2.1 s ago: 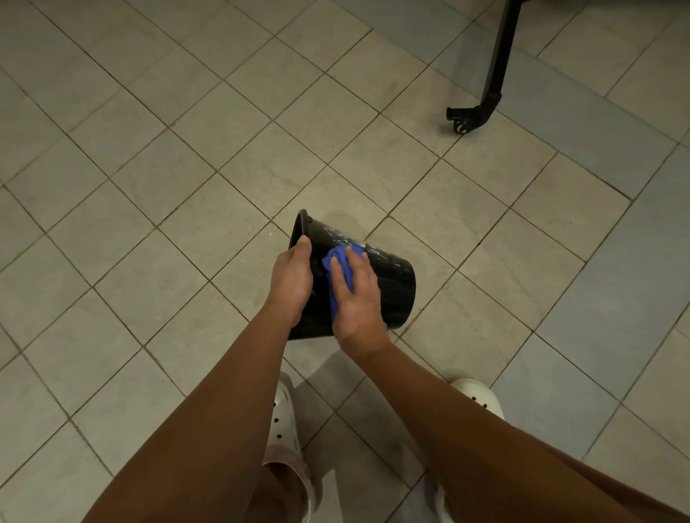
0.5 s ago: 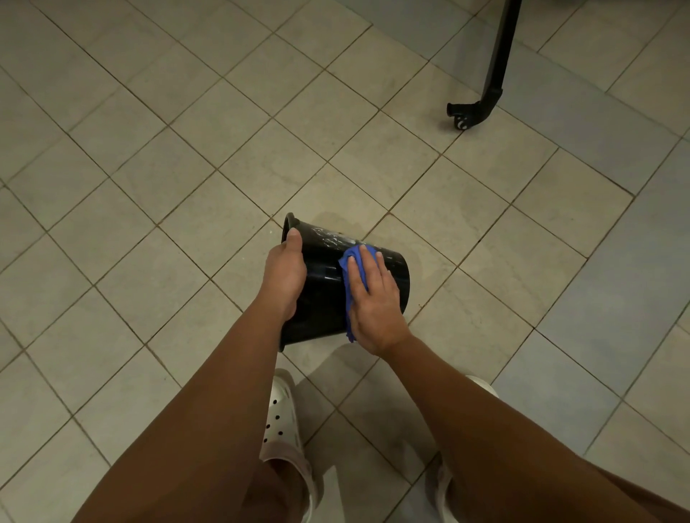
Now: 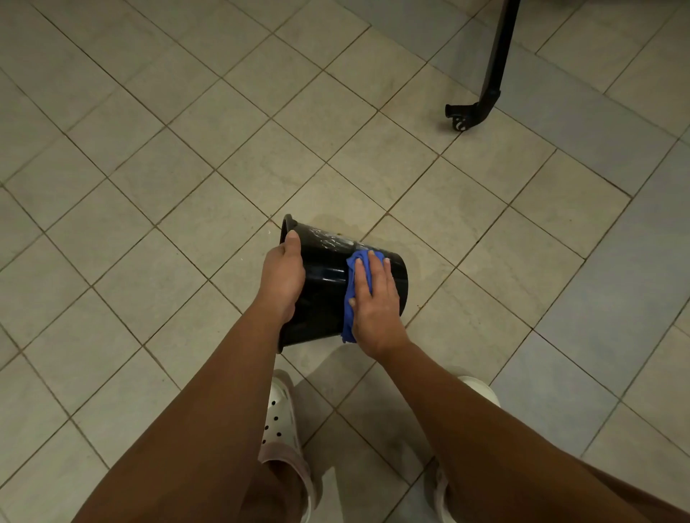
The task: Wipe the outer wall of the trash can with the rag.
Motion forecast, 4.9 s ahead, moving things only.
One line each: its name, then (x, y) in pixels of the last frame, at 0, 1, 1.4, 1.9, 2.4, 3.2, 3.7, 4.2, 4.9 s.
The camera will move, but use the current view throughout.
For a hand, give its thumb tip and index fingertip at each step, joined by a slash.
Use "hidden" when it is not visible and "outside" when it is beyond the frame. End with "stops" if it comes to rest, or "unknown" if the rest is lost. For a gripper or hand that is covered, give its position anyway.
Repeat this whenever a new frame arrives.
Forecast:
blue rag: (361, 286) (387, 299) (390, 307) (388, 299) (380, 300) (381, 299) (379, 299) (377, 298) (383, 316)
left hand: (292, 232)/(310, 244) (298, 236)/(311, 244) (298, 231)/(315, 249) (289, 234)/(303, 246) (288, 224)/(304, 248) (289, 229)/(300, 253) (287, 230)/(300, 257) (288, 231)/(300, 253) (298, 231)/(307, 251)
right hand: (352, 307)/(363, 264) (378, 295)/(399, 252) (391, 290)/(404, 258) (373, 299)/(380, 269) (365, 324)/(385, 274) (368, 318)/(386, 265) (367, 316)/(382, 264) (370, 307)/(380, 259) (379, 299)/(391, 268)

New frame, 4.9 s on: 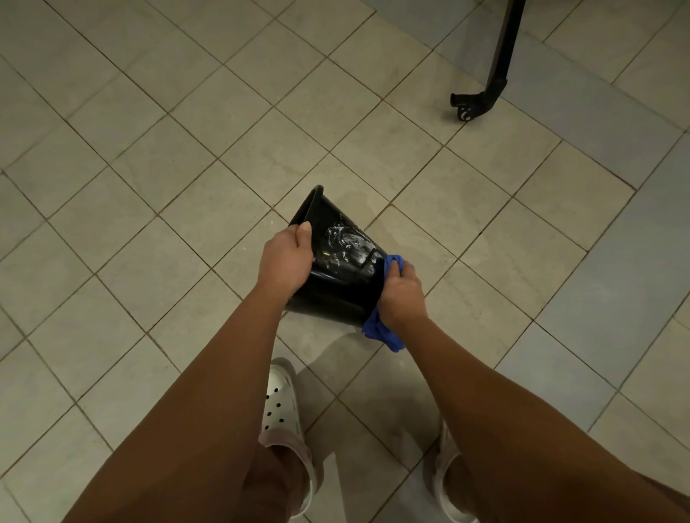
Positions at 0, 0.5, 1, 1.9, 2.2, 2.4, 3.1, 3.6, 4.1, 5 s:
black plastic trash can: (345, 264) (340, 267) (342, 266) (333, 271) (336, 267) (336, 269) (338, 271) (338, 270) (338, 271) (340, 278)
blue rag: (386, 305) (386, 309) (385, 304) (365, 279) (374, 284) (367, 279) (362, 280) (359, 287) (367, 289) (354, 288)
left hand: (303, 219)/(311, 239) (294, 221)/(304, 248) (298, 220)/(308, 245) (286, 221)/(299, 248) (293, 220)/(305, 244) (291, 220)/(304, 246) (294, 222)/(306, 247) (293, 221)/(305, 248) (295, 220)/(308, 246) (295, 227)/(308, 254)
right hand: (381, 288)/(394, 258) (383, 296)/(395, 264) (386, 286)/(392, 256) (365, 319)/(363, 266) (363, 310)/(375, 258) (365, 315)/(364, 265) (359, 317)/(359, 266) (368, 323)/(351, 277) (367, 313)/(361, 271) (353, 306)/(349, 259)

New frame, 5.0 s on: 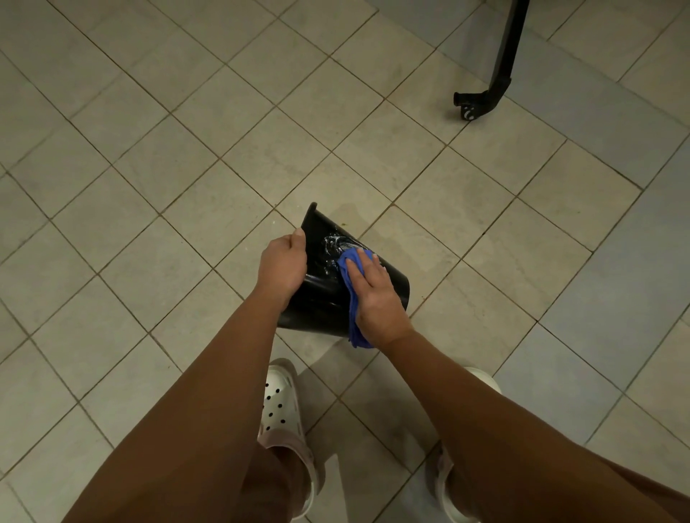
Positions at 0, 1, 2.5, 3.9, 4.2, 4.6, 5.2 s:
blue rag: (356, 288) (339, 283) (339, 278) (333, 276) (335, 280) (339, 276) (335, 274)
left hand: (296, 227)/(309, 254) (298, 222)/(312, 248) (301, 221)/(315, 247) (309, 213)/(335, 243) (307, 226)/(327, 251) (303, 224)/(321, 240) (297, 226)/(316, 243)
right hand: (355, 306)/(351, 260) (345, 312)/(331, 267) (337, 293)/(332, 246) (337, 300)/(326, 260) (331, 308)/(322, 270) (339, 302)/(336, 259) (330, 302)/(328, 259)

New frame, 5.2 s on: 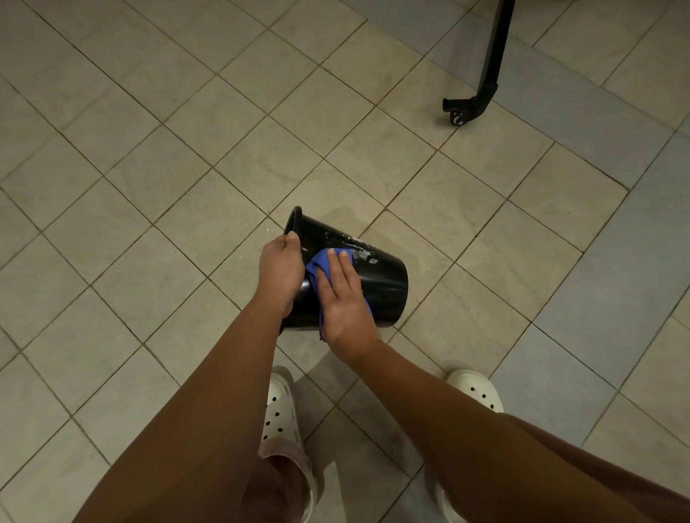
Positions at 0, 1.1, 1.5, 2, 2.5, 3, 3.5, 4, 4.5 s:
blue rag: (329, 280) (332, 272) (336, 272) (333, 276) (347, 289) (351, 292) (361, 293) (360, 288) (362, 285)
left hand: (290, 234)/(309, 251) (293, 232)/(311, 249) (297, 233)/(314, 250) (290, 230)/(308, 245) (291, 230)/(308, 244) (292, 230)/(307, 242) (287, 231)/(301, 243) (283, 231)/(298, 243) (279, 233)/(293, 244)
right hand: (324, 309)/(321, 266) (324, 285)/(327, 238) (332, 271)/(335, 227) (327, 294)/(333, 241) (344, 280)/(352, 241) (352, 277)/(364, 244) (354, 288)/(368, 243) (354, 293)/(360, 246) (351, 310)/(366, 253)

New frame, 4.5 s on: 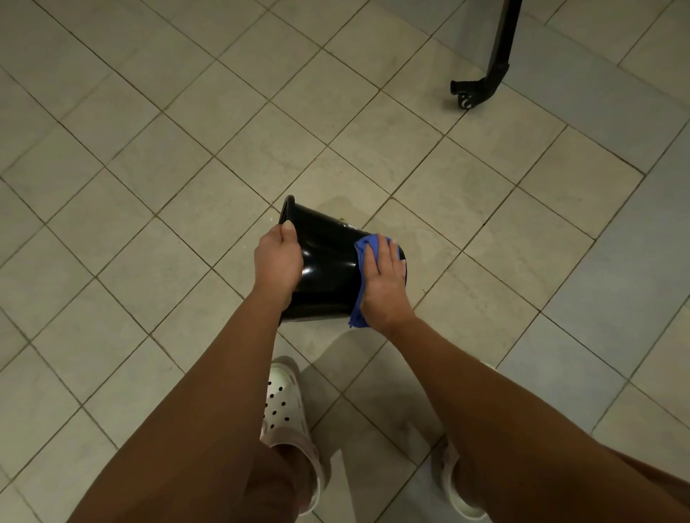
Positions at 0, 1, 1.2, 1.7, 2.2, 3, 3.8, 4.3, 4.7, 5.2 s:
black plastic trash can: (337, 264) (342, 274) (341, 259) (335, 265) (336, 271) (334, 276) (336, 280) stops
blue rag: (368, 275) (390, 298) (392, 277) (380, 276) (378, 278) (372, 274) (373, 291) (370, 297) (372, 298) (374, 301)
left hand: (283, 222)/(297, 233) (292, 207)/(304, 217) (289, 213)/(302, 221) (281, 214)/(295, 222) (280, 218)/(296, 223) (276, 222)/(294, 232) (283, 223)/(299, 234) (284, 225)/(301, 237) stops
right hand: (357, 300)/(372, 243) (405, 276)/(409, 266) (397, 278)/(396, 262) (380, 282)/(386, 251) (373, 277)/(387, 247) (364, 285)/(370, 251) (366, 283)/(380, 259) (364, 281)/(380, 264) (374, 277)/(381, 261) (377, 279)/(384, 261)

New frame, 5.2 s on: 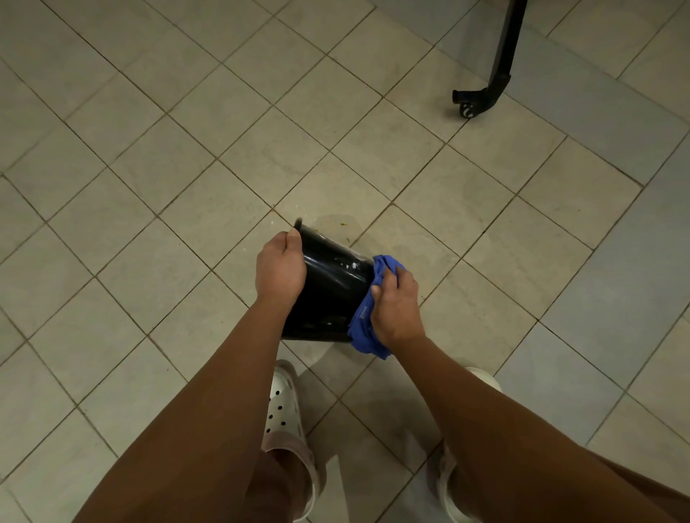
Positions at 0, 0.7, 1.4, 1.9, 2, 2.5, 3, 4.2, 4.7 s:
blue rag: (373, 306) (368, 314) (353, 301) (356, 303) (354, 299) (350, 297) (361, 306) (329, 283) (330, 288)
left hand: (290, 229)/(305, 244) (288, 231)/(303, 245) (291, 230)/(305, 242) (294, 231)/(308, 247) (293, 232)/(307, 249) (297, 230)/(311, 245) (296, 233)/(310, 250) (306, 232)/(325, 249) (297, 207)/(325, 242)
right hand: (376, 284)/(384, 267) (378, 284)/(389, 277) (351, 302)/(351, 268) (356, 290)/(354, 263) (349, 285)/(349, 257) (347, 288)/(346, 264) (360, 286)/(362, 270) (318, 283)/(312, 243) (330, 302)/(320, 262)

